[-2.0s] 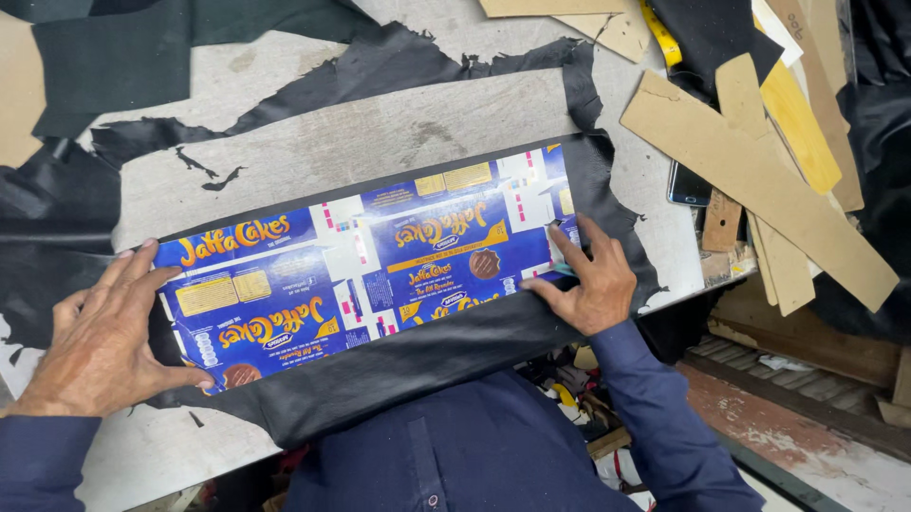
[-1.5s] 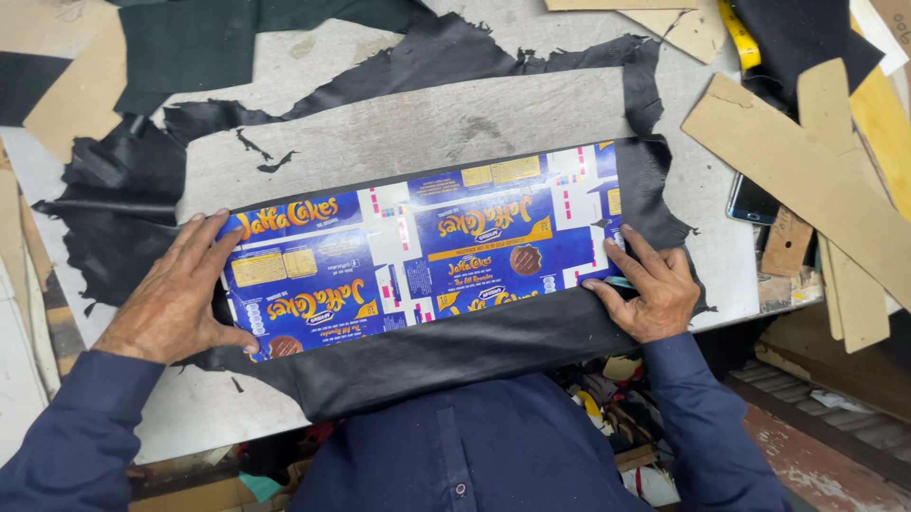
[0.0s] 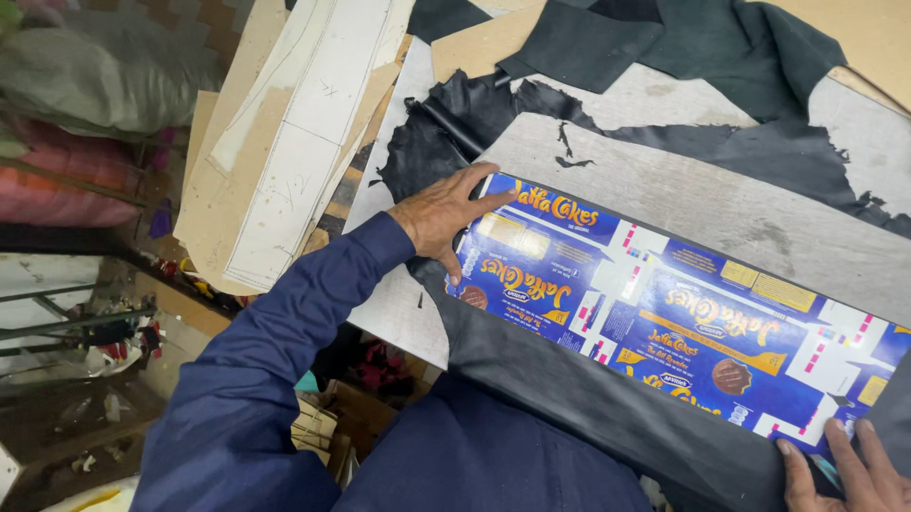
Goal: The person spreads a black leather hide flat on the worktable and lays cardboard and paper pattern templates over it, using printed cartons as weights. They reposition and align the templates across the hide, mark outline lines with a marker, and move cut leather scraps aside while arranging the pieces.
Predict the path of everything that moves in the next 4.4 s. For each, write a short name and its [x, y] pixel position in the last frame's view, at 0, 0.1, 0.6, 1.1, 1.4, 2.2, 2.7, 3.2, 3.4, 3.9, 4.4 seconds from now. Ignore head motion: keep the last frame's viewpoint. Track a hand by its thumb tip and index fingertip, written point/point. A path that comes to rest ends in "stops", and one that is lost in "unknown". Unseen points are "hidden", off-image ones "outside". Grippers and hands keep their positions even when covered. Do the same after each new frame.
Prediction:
Jaffa Cakes carton template with plain back: [669, 313] [669, 314] [669, 303] [617, 289] [582, 299] [602, 279] [588, 269] [597, 291] [604, 294] [622, 295] [608, 303]
teal craft knife: [826, 471] [828, 472] [834, 470] hidden hidden [470, 170] [548, 49] [569, 193] [577, 247] [595, 371] outside
left hand: [449, 286]/[513, 193] [448, 287]/[513, 193] [484, 254]/[509, 210] [548, 309]/[512, 243] [542, 303]/[517, 256] [553, 304]/[527, 258] [519, 293]/[510, 256] [469, 258]/[541, 247] [506, 251]/[563, 248] [485, 245]/[558, 249] [463, 268]/[547, 251]
right hand: [786, 441]/[834, 421] [786, 439]/[842, 421] [797, 427]/[839, 406] [800, 308]/[808, 282] [496, 251]/[458, 247] [459, 243]/[439, 235] [532, 119]/[502, 116] [458, 310]/[449, 297] [442, 303]/[430, 291] [533, 356]/[520, 326] [811, 484]/[792, 448]

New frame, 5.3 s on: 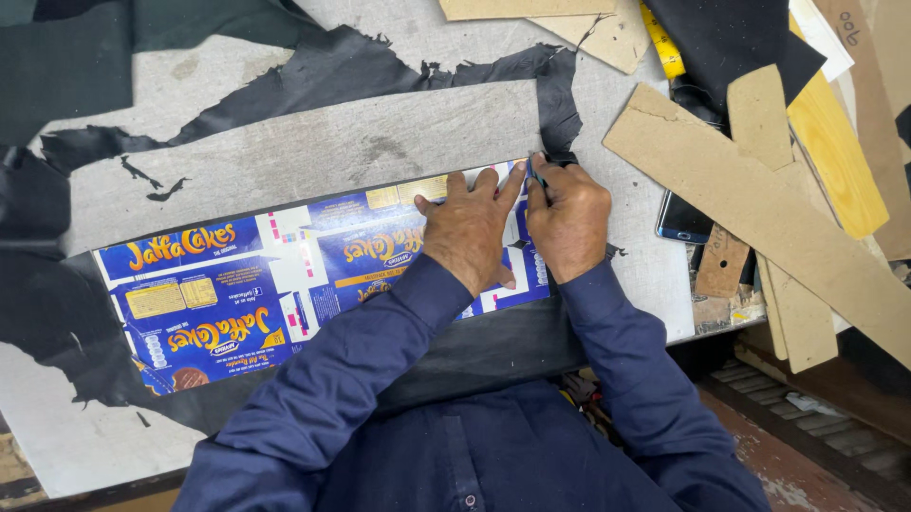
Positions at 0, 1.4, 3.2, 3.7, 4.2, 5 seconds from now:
Jaffa Cakes carton template with plain back: [327, 270] [326, 269] [331, 262] outside outside outside
teal craft knife: [534, 174] hidden [499, 277] [504, 266] [506, 260] [525, 161]
left hand: [509, 288]/[521, 160] [213, 311]/[154, 282] [149, 323]/[129, 303] outside outside [163, 279]/[149, 241]
right hand: [534, 180]/[535, 158] [122, 248]/[91, 243] [491, 268]/[493, 247] [491, 250]/[499, 228] [498, 251]/[505, 230] [593, 153]/[603, 146]

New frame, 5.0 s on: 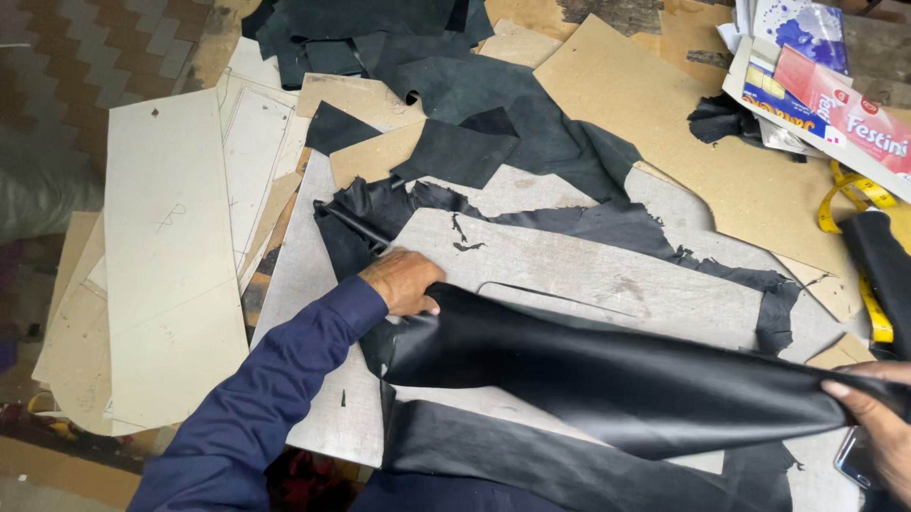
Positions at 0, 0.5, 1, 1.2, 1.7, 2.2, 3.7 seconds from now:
rectangular black leather panel: [626, 373] [593, 329] [588, 323] [581, 313] [611, 335] [611, 335] hidden
dark green suede panel: [520, 114] [520, 114] [520, 114] [520, 114] [692, 169] [729, 276] [474, 321]
teal craft knife: [752, 359] [781, 317] [784, 289] [665, 191] hidden hidden [670, 313]
left hand: [438, 312]/[440, 281] [436, 364]/[423, 320] [414, 374]/[398, 383] [428, 361]/[390, 372] [521, 280]/[574, 299] [530, 197]/[526, 180] [346, 294]/[332, 282]
right hand: [830, 382]/[836, 380] [740, 324]/[760, 313] [734, 302]/[778, 305] [624, 205]/[672, 200] [866, 185]/[866, 181] outside [646, 306]/[669, 303]

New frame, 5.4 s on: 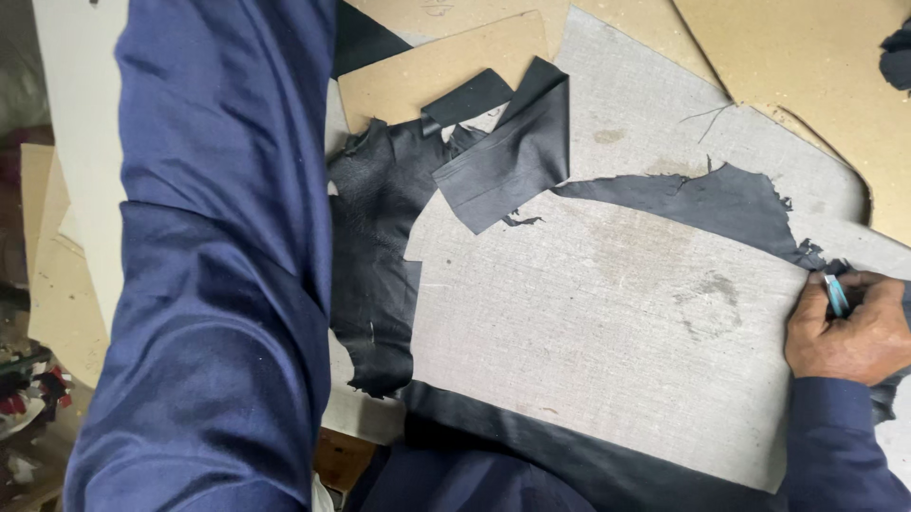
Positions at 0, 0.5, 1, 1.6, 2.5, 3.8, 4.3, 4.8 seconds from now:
teal craft knife: [836, 294] [834, 291] [576, 146] [657, 343] outside outside outside [851, 506]
small black leather piece: [510, 154] [510, 154] [501, 149] [567, 298] outside stops
thin ragged black leather strip: [697, 202] [697, 202] [697, 202] [697, 202] [719, 205] [836, 256] [846, 292] [258, 454]
right hand: [824, 297]/[842, 305] [820, 295]/[836, 303] [547, 149]/[569, 138] [597, 349]/[582, 298] outside outside outside [824, 480]/[851, 484]

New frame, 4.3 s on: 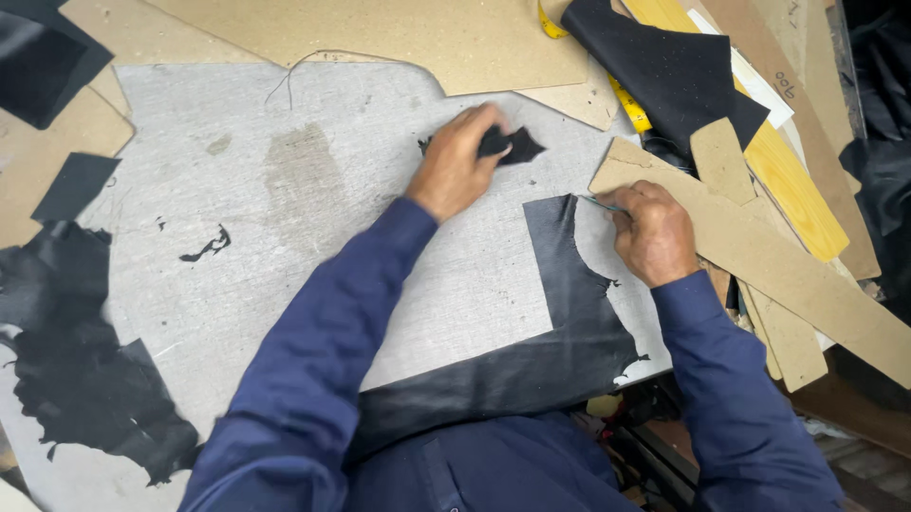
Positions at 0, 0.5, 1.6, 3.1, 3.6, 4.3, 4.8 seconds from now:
teal craft knife: [605, 205] [578, 296] hidden [309, 206] [525, 273] stops
thin ragged black leather strip: [498, 145] outside hidden hidden hidden hidden hidden
wide ragged black leather offcut: [78, 348] [78, 348] [78, 348] [205, 281] [370, 274] [363, 276] [381, 270]
left hand: [501, 151]/[499, 131] outside [235, 490]/[210, 474] [168, 384]/[140, 379] [273, 320]/[253, 328] [242, 339]/[227, 338] [236, 336]/[223, 323]
right hand: [620, 216]/[606, 200] [565, 292]/[577, 282] [443, 370]/[445, 341] [261, 217]/[282, 171] [485, 281]/[509, 255] [340, 441]/[302, 330] [295, 355]/[292, 261]

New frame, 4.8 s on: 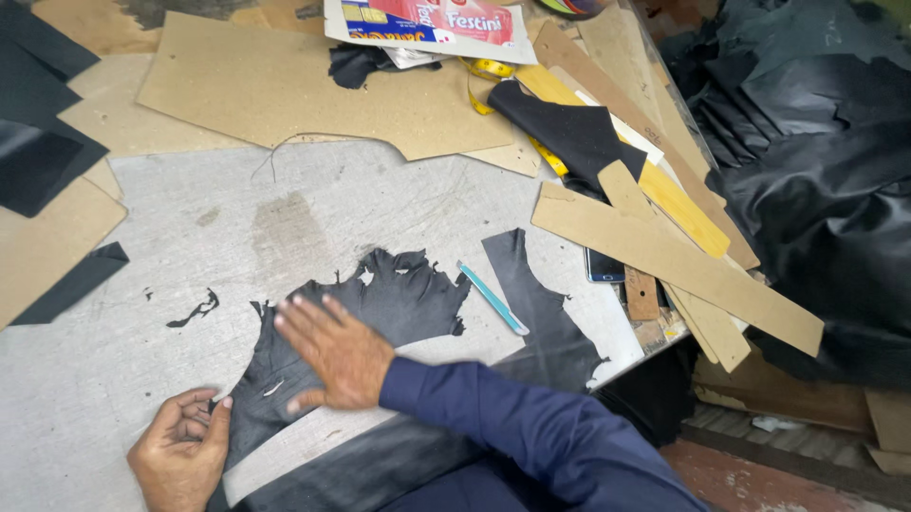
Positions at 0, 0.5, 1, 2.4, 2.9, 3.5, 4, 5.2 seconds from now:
wide ragged black leather offcut: [363, 320] [342, 335] [341, 340] [352, 336] [352, 332] [350, 325] [351, 327] [343, 335]
black fabric piece: [572, 135] [572, 135] [600, 50] [591, 60] [591, 60] [591, 60] [591, 60] hidden
bunch of Festini carton templates: [430, 20] [430, 20] [430, 20] outside [254, 122] [343, 156] [325, 77] [310, 133]
left hand: [225, 402]/[211, 390] [216, 411]/[204, 396] [209, 413]/[198, 401] [216, 410]/[200, 400] [223, 404]/[210, 392] [242, 401]/[221, 391] [239, 400]/[219, 389] [38, 300]/outside
right hand: [291, 408]/[283, 316] [492, 171]/[500, 132] [631, 10]/[622, 11] outside [313, 173]/[305, 117] [346, 153]/[370, 126] [395, 102]/[388, 82] [316, 97]/[346, 10]

